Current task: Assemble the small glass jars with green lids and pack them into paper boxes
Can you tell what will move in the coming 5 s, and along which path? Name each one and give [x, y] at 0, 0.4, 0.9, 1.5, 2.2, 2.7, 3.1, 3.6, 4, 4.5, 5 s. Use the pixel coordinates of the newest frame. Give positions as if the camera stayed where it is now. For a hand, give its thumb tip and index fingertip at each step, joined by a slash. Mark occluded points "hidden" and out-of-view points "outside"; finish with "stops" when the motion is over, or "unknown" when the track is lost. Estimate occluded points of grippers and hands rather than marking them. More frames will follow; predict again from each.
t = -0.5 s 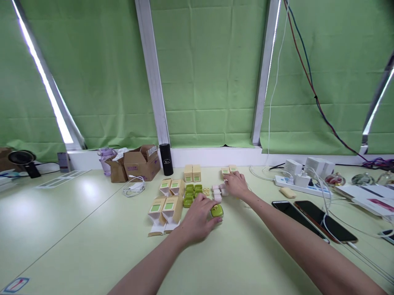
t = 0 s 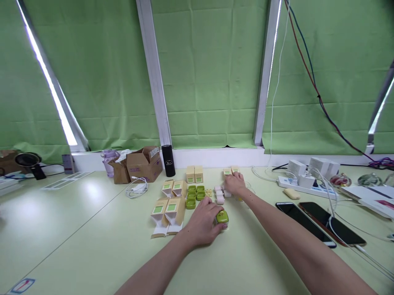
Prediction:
tan paper box with green label: [227, 172] [224, 173] [215, 168] [204, 187] [215, 201] [213, 201] [208, 196] [208, 192] stops
left hand: [226, 228]/[225, 214] [222, 217]/[223, 205] [209, 193]/[209, 189] [202, 189]/[204, 184] [208, 202]/[210, 202] [207, 204]/[208, 204] [210, 199]/[204, 188] [205, 190]/[198, 178] [208, 191]/[203, 183] [205, 195]/[205, 185] [210, 198]/[207, 186]
right hand: [228, 184]/[226, 183] [229, 181]/[224, 174] [225, 186]/[214, 173] [221, 211]/[210, 203] [229, 205]/[223, 192] [228, 207]/[218, 196] [228, 205]/[225, 190] [227, 205]/[222, 190] [224, 208]/[216, 191] [221, 201]/[214, 189] [217, 199]/[213, 185]

